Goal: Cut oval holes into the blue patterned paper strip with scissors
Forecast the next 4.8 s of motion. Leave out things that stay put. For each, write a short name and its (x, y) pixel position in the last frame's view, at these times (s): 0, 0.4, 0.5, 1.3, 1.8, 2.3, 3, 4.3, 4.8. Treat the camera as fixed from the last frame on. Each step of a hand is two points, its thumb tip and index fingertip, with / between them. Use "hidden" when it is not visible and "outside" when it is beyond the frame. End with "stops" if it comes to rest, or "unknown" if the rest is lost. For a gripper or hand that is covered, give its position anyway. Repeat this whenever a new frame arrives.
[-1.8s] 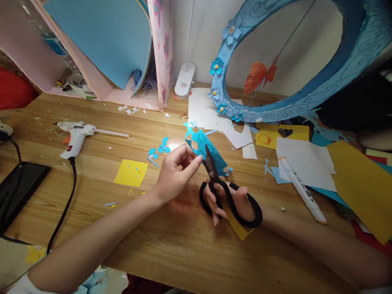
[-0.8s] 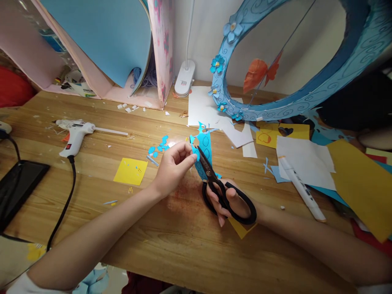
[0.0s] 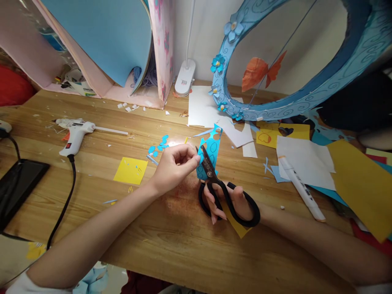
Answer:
blue patterned paper strip: (209, 154) (209, 155) (209, 155) (207, 157) (207, 158) (207, 159) (207, 156) (191, 147) (181, 138)
left hand: (206, 157)/(193, 166) (205, 158)/(194, 165) (204, 157)/(194, 165) (201, 148)/(196, 159) (201, 153)/(193, 162) (199, 149)/(194, 161) (196, 147)/(191, 160) (194, 153)/(188, 137) (186, 139)/(175, 127)
right hand: (239, 189)/(212, 202) (235, 190)/(211, 202) (232, 190)/(211, 202) (232, 188)/(213, 200) (240, 189)/(213, 202) (233, 190)/(214, 202) (228, 195)/(215, 203) (232, 175)/(215, 195) (236, 182)/(208, 199)

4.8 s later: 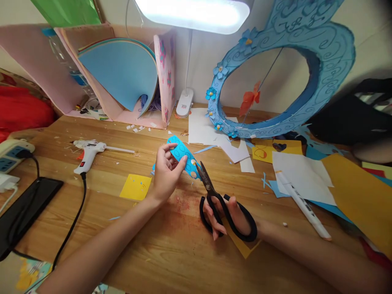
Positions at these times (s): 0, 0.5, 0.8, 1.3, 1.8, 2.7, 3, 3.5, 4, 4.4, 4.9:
blue patterned paper strip: (183, 156) (189, 166) (188, 164) (188, 164) (190, 165) (194, 168) (193, 165) (197, 168) (196, 166) (196, 162) (201, 163)
left hand: (187, 157)/(177, 146) (198, 169)/(189, 157) (198, 168)/(188, 157) (199, 169)/(188, 156) (197, 166)/(186, 155) (198, 167)/(188, 153) (194, 163)/(184, 151) (197, 167)/(189, 152) (194, 164)/(185, 154) (206, 180)/(204, 193) (202, 167)/(196, 175)

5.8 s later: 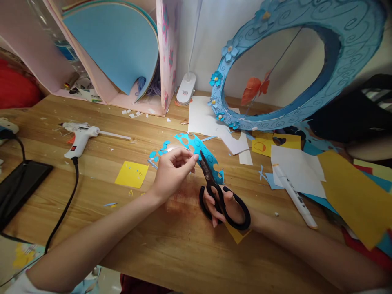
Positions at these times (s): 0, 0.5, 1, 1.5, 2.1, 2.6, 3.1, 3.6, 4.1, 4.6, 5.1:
blue patterned paper strip: (202, 154) (203, 158) (201, 161) (201, 159) (203, 162) (203, 162) (203, 164) (202, 164) (202, 165) (201, 166) (199, 166)
left hand: (205, 156)/(196, 163) (205, 159)/(195, 166) (201, 158)/(193, 165) (201, 160)/(193, 165) (199, 159)/(193, 164) (200, 163)/(192, 168) (199, 161)/(192, 166) (198, 164)/(190, 168) (196, 165)/(187, 169) (196, 164)/(187, 167) (194, 162)/(187, 167)
right hand: (227, 193)/(210, 204) (234, 191)/(212, 206) (228, 192)/(211, 204) (225, 192)/(211, 204) (232, 191)/(209, 205) (233, 192)/(209, 205) (231, 194)/(210, 205) (237, 195)/(211, 208) (236, 197)/(212, 210) (235, 200)/(212, 210) (228, 197)/(211, 210)

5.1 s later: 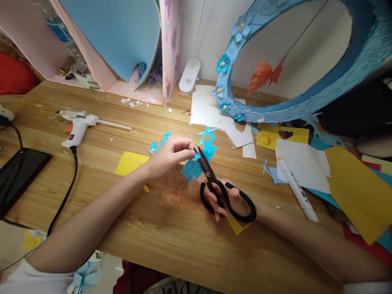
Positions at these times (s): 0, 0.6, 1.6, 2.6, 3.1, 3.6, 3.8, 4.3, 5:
black scissors: (216, 184) (214, 182) (215, 173) (215, 177) (214, 177) (213, 177) (214, 177) (213, 179) (212, 184)
blue patterned paper strip: (201, 158) (196, 157) (195, 155) (196, 171) (195, 170) (193, 173) (185, 167) (181, 167) (180, 160)
small blue paper oval: (197, 156) (165, 133) (158, 124) stops
left hand: (197, 153)/(188, 158) (170, 132)/(170, 128) (201, 150)/(192, 162) (201, 150)/(189, 160) (200, 150)/(185, 160) (196, 153)/(185, 162) (195, 148)/(183, 157) (197, 151)/(182, 158) (193, 155)/(178, 160)
right hand: (231, 190)/(212, 202) (226, 187)/(211, 198) (228, 166)/(206, 189) (229, 174)/(207, 192) (228, 177)/(208, 194) (225, 178)/(209, 195) (226, 178)/(210, 195) (227, 181)/(209, 195) (233, 186)/(210, 202)

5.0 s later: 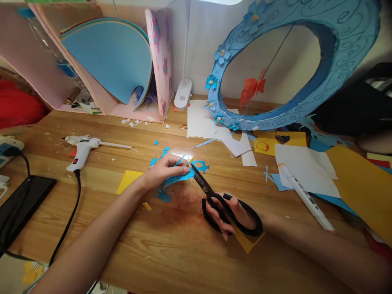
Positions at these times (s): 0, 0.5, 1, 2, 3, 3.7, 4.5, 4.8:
black scissors: (214, 198) (219, 191) stops
blue patterned paper strip: (179, 176) (185, 162) (187, 156) (185, 149) (192, 152) (195, 154) (202, 155) (201, 154)
left hand: (191, 170)/(178, 177) (182, 152)/(176, 152) (198, 164)/(197, 166) (199, 163)/(197, 168) (198, 163)/(190, 172) (199, 165)/(190, 174) (203, 166)/(196, 172) (205, 168)/(196, 175)
right hand: (234, 199)/(214, 218) (240, 191)/(218, 209) (226, 189)/(213, 209) (235, 195)/(213, 210) (234, 197)/(214, 213) (235, 199)/(215, 214) (238, 197)/(214, 213) (235, 196)/(215, 213)

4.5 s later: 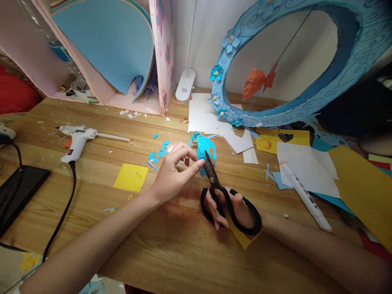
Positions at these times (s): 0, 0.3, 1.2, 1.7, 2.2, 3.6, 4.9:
blue patterned paper strip: (204, 149) (203, 149) (200, 155) (200, 158) (205, 164) (206, 164) (202, 156)
left hand: (205, 161)/(197, 167) (206, 163)/(197, 170) (197, 158)/(194, 164) (197, 160)/(194, 165) (197, 159)/(193, 166) (198, 160)/(195, 164) (200, 154)/(197, 158)
right hand: (240, 194)/(213, 209) (237, 193)/(214, 209) (234, 197)/(213, 210) (235, 195)/(215, 212) (231, 196)/(216, 212) (236, 198)/(214, 210) (246, 191)/(214, 204)

